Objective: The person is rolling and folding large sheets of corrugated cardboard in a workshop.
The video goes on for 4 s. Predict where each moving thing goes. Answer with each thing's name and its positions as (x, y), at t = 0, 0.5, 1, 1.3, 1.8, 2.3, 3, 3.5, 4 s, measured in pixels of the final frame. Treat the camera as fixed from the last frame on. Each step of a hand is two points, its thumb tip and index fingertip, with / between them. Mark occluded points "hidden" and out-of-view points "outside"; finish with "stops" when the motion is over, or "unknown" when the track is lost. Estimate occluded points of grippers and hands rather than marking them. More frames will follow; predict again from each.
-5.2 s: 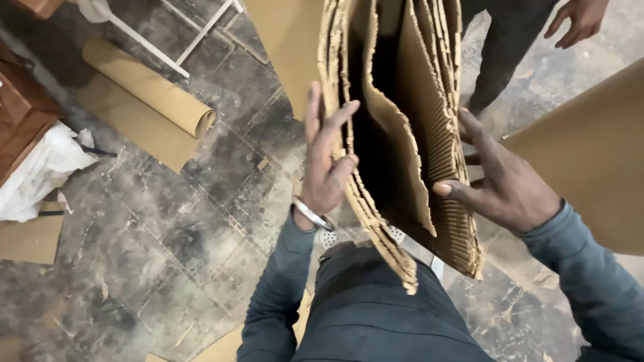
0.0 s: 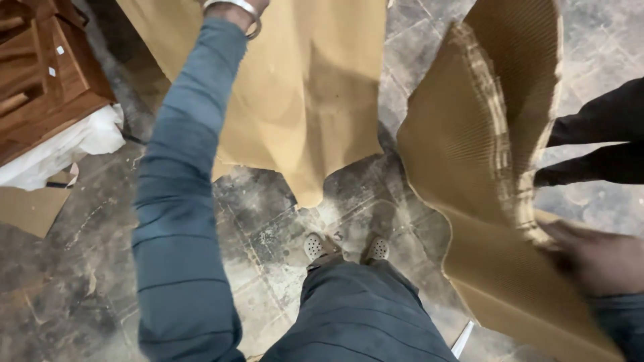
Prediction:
folded stack of corrugated cardboard sheets: hidden hidden (230, 69) (269, 61) (276, 53) (226, 31) (233, 32) (300, 21) (246, 19)
wide stack of corrugated cardboard sheets: (488, 171) (330, 195) (346, 124) (363, 102) (356, 130) (350, 127) (344, 123) (272, 151) (270, 145)
right hand: (551, 258)/(544, 223) (373, 252)/(366, 245) (317, 50)/(320, 37) (408, 25)/outside (343, 48)/(315, 35) unknown

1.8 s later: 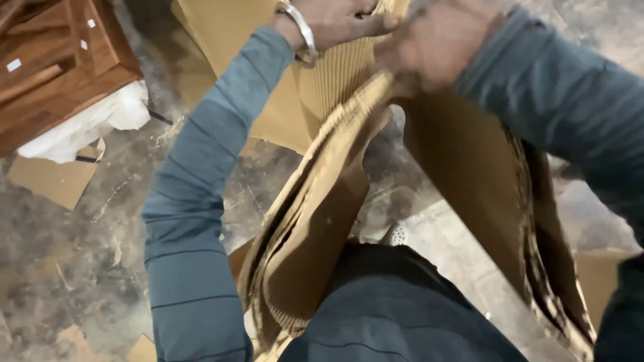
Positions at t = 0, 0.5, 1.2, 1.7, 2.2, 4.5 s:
folded stack of corrugated cardboard sheets: (327, 80) (275, 57) (279, 54) (355, 46) (302, 50) (373, 43)
wide stack of corrugated cardboard sheets: (413, 171) (406, 166) (397, 160) (326, 199) (327, 198) (272, 134)
left hand: (391, 27)/(358, 26) (367, 25)/(343, 21) (350, 22)/(320, 7) (318, 51)/(322, 39) (295, 104)/(314, 79) (158, 129)/(151, 47)

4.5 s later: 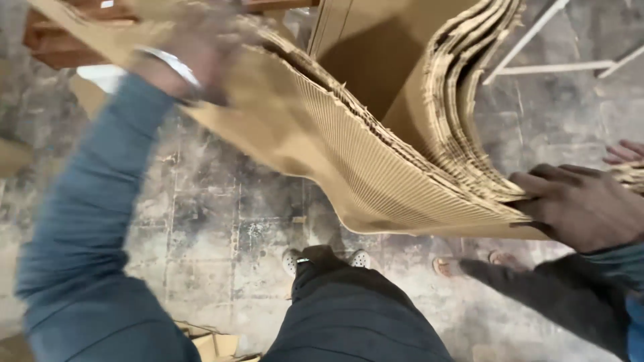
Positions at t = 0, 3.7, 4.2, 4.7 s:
folded stack of corrugated cardboard sheets: (443, 90) hidden outside outside
wide stack of corrugated cardboard sheets: (332, 141) (367, 97) (398, 91) (315, 67)
left hand: (233, 106)/(256, 37) (265, 74)/(244, 20) (271, 47)/(250, 19) (312, 129)/(340, 91)

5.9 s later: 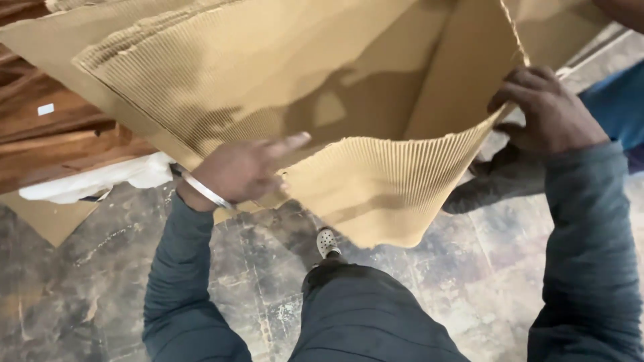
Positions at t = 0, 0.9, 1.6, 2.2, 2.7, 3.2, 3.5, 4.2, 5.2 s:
wide stack of corrugated cardboard sheets: (282, 75) (282, 75) (257, 82) (254, 93) (279, 118) (297, 155) (307, 187) (287, 148) (287, 148)
single corrugated cardboard sheet: (392, 181) (437, 167) (415, 202) (357, 117) (364, 110) (399, 137) (410, 148) (382, 119) (409, 175)
left hand: (286, 186)/(309, 133) (361, 147)/(357, 139) (265, 136)/(233, 116) (256, 132)/(221, 116) (288, 212)/(301, 179) (242, 226)/(250, 216) (247, 258)/(262, 249) (149, 172)/(90, 156) (365, 200)/(378, 150)
right hand: (501, 131)/(490, 103) (461, 168)/(494, 141) (377, 191)/(389, 184) (312, 167)/(309, 154) (328, 171)/(335, 157) (367, 200)/(376, 195) (381, 209)/(392, 201) (335, 191)/(344, 192) (420, 284)/(425, 288)

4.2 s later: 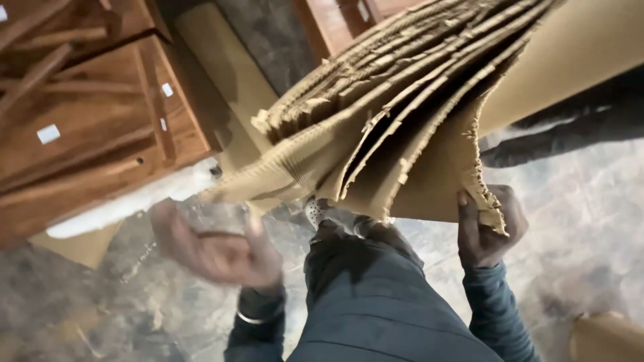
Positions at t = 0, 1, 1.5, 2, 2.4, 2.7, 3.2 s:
single corrugated cardboard sheet: (543, 90) (557, 157) (551, 147) outside outside outside outside
left hand: (245, 215)/(176, 222) (512, 200)/(525, 133) (369, 40)/outside (558, 74)/(597, 22) (611, 164)/(626, 156) outside outside
right hand: (466, 190)/(477, 190) (580, 288)/(586, 291) outside unknown

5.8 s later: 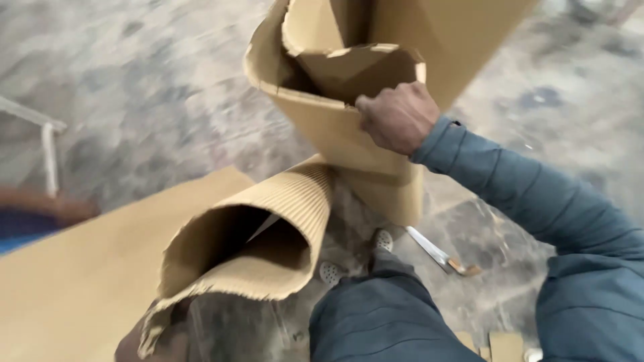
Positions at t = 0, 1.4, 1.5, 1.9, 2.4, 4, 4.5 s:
single corrugated cardboard sheet: (252, 241) outside outside outside (280, 293) (275, 229) (227, 259)
curled corrugated cardboard sheet: (342, 101) (255, 130) (248, 140) (240, 155) (195, 218) (187, 186) (142, 232)
left hand: (190, 320)/(173, 298) (245, 355)/(246, 359) (248, 345)/(249, 349) (267, 333)/(262, 341) (382, 281)/(364, 268) outside outside
right hand: (369, 130)/(372, 121) (251, 91)/(236, 83) (235, 106)/(209, 89) (216, 108)/(187, 108) (125, 248)/(115, 226) (311, 87)/(293, 92) unknown

